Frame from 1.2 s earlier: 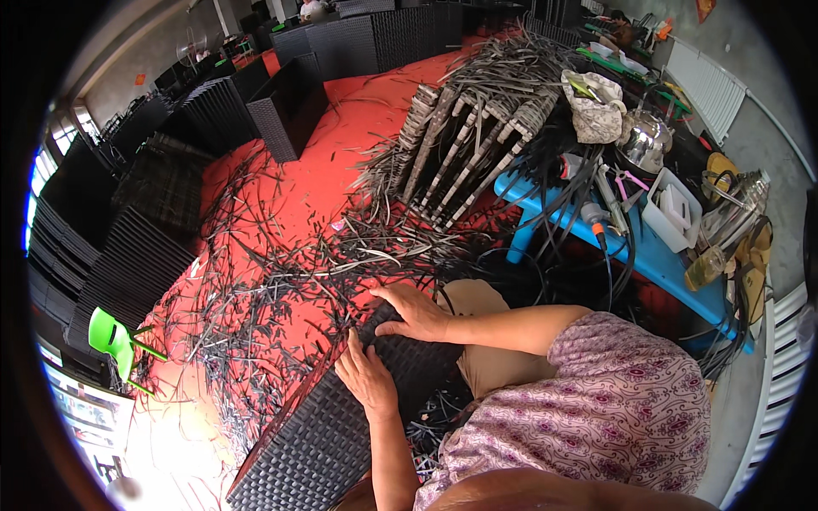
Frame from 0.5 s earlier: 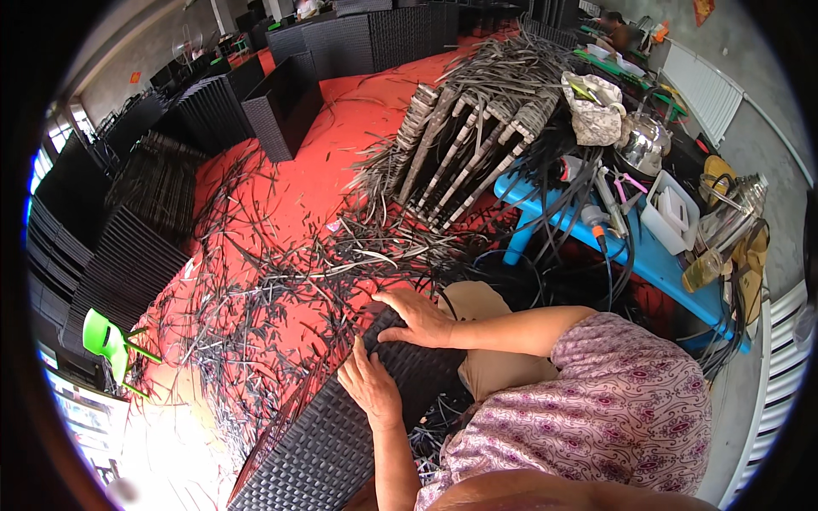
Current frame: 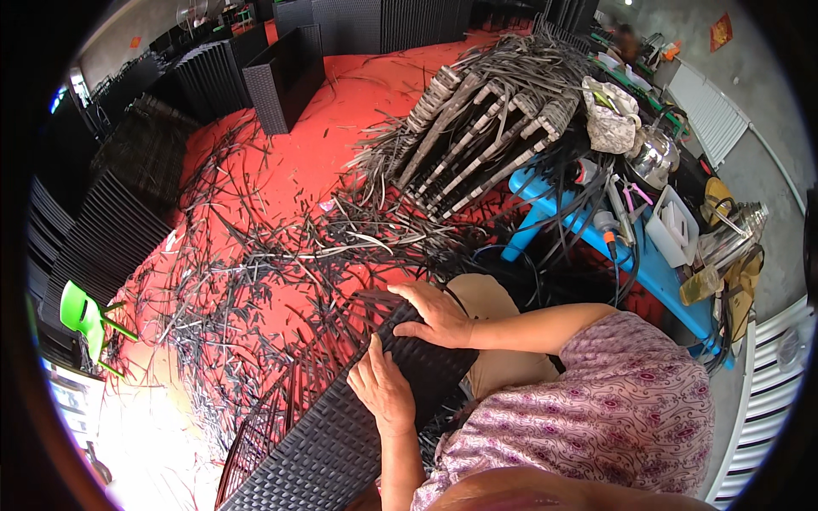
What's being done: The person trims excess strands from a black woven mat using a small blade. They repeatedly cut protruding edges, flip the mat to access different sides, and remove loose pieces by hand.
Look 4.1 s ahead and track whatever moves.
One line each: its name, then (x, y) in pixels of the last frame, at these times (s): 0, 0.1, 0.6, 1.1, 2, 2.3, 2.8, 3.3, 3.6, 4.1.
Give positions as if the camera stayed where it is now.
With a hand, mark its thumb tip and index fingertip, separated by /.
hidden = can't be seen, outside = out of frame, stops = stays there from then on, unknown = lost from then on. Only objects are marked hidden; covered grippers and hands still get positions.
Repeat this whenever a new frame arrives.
black woven mat: (350, 423) (351, 422) (344, 411) (340, 423) (339, 447) (340, 450) (340, 446) (335, 442) (331, 445) (339, 460)
left hand: (387, 355)/(372, 334) (389, 356)/(374, 335) (382, 348)/(368, 329) (377, 346)/(363, 327) (354, 381)/(341, 368) (357, 397)/(349, 380) (360, 388)/(350, 372) (353, 381)/(339, 358) (362, 379)/(353, 358) (339, 427)/(317, 420)
right hand: (396, 333)/(393, 285) (397, 334)/(394, 285) (389, 327)/(385, 281) (384, 323)/(382, 280) (392, 329)/(392, 286) (396, 331)/(395, 288) (399, 327)/(396, 285) (389, 319)/(383, 276) (399, 309)/(393, 268) (388, 360)/(369, 347)

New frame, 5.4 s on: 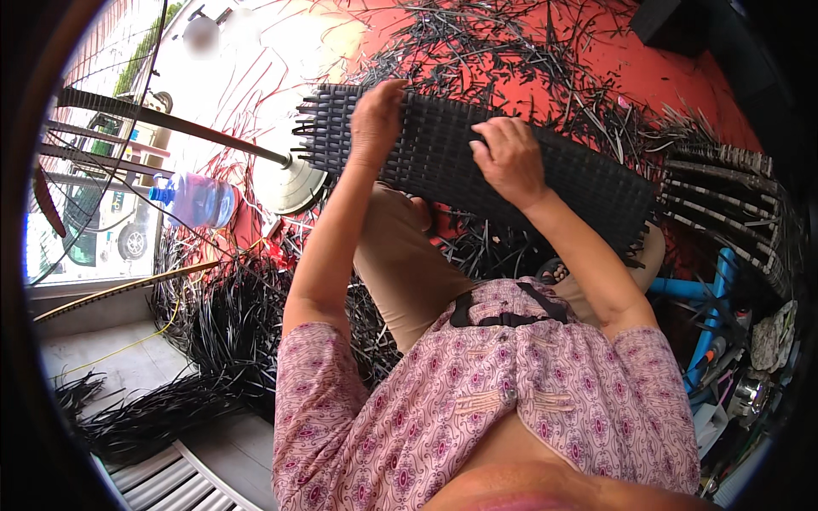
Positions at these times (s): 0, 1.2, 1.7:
black woven mat: (470, 156) (497, 167) (529, 177)
left hand: (399, 98)/(407, 84) (378, 92)/(382, 78) (576, 170)/(592, 156)
right hand: (474, 143)/(478, 130) (462, 186)/(464, 157) (604, 193)/(620, 175)

